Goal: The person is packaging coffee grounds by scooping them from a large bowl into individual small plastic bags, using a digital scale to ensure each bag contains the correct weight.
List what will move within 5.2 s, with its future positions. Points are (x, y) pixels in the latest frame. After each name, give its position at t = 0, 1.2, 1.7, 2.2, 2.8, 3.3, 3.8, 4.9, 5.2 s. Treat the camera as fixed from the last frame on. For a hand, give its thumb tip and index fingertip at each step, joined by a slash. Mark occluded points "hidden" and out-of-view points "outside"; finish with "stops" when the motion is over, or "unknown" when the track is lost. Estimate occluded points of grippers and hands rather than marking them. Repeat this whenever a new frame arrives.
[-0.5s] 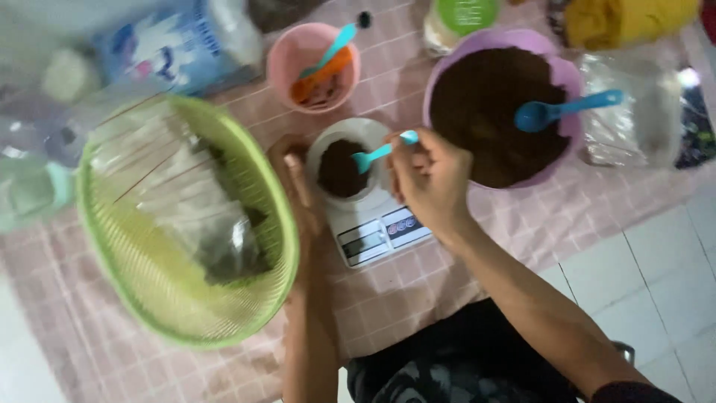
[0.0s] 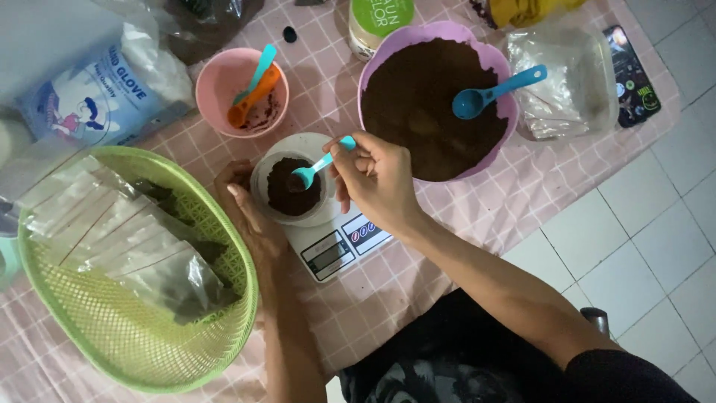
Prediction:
small turquoise plastic spoon: (321, 163) (331, 154) (326, 162) (338, 152) (402, 104) (454, 81) (433, 92) (462, 54) (457, 55)
right hand: (336, 151)/(326, 158) (343, 140)/(334, 149) (328, 152)/(319, 157) (347, 135)/(339, 140) (415, 88)/(402, 94) (467, 86)/(460, 79) (456, 82)/(452, 85) (474, 33)/(471, 44) (472, 31)/(467, 46)

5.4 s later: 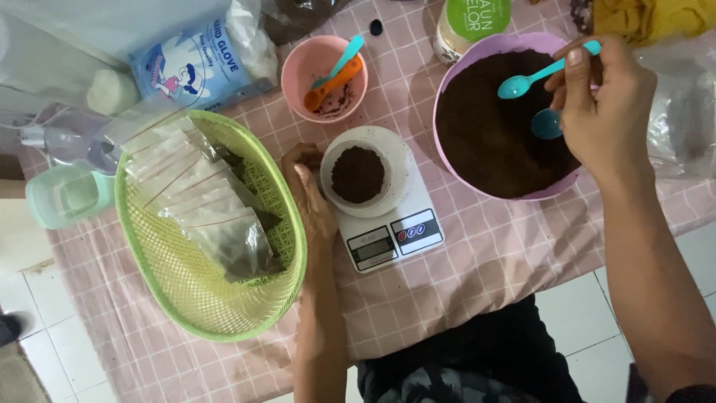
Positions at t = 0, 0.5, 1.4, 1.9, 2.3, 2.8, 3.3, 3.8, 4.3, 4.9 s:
small turquoise plastic spoon: (546, 72) (529, 78) stops
small empty clear zip bag: hidden hidden hidden (669, 113) outside (501, 42) (320, 166) (290, 200) (291, 213) (293, 211)
left hand: (295, 168)/(314, 146) (298, 179)/(315, 151) (321, 209)/(332, 174) (358, 243)/(352, 210) (355, 260)/(344, 214) (359, 271)/(361, 242) (348, 196)/(322, 179) (323, 223)/(307, 217) (279, 230)/(281, 227) (305, 248)/(247, 190)
right hand: (572, 47)/(566, 65) (549, 68)/(568, 39) (631, 169)/(647, 125) (698, 115)/(688, 111) outside (525, 76)/(541, 86) (364, 202)/(394, 195) (331, 251)/(324, 216) (303, 197)/(318, 207) (291, 221)/(296, 205)

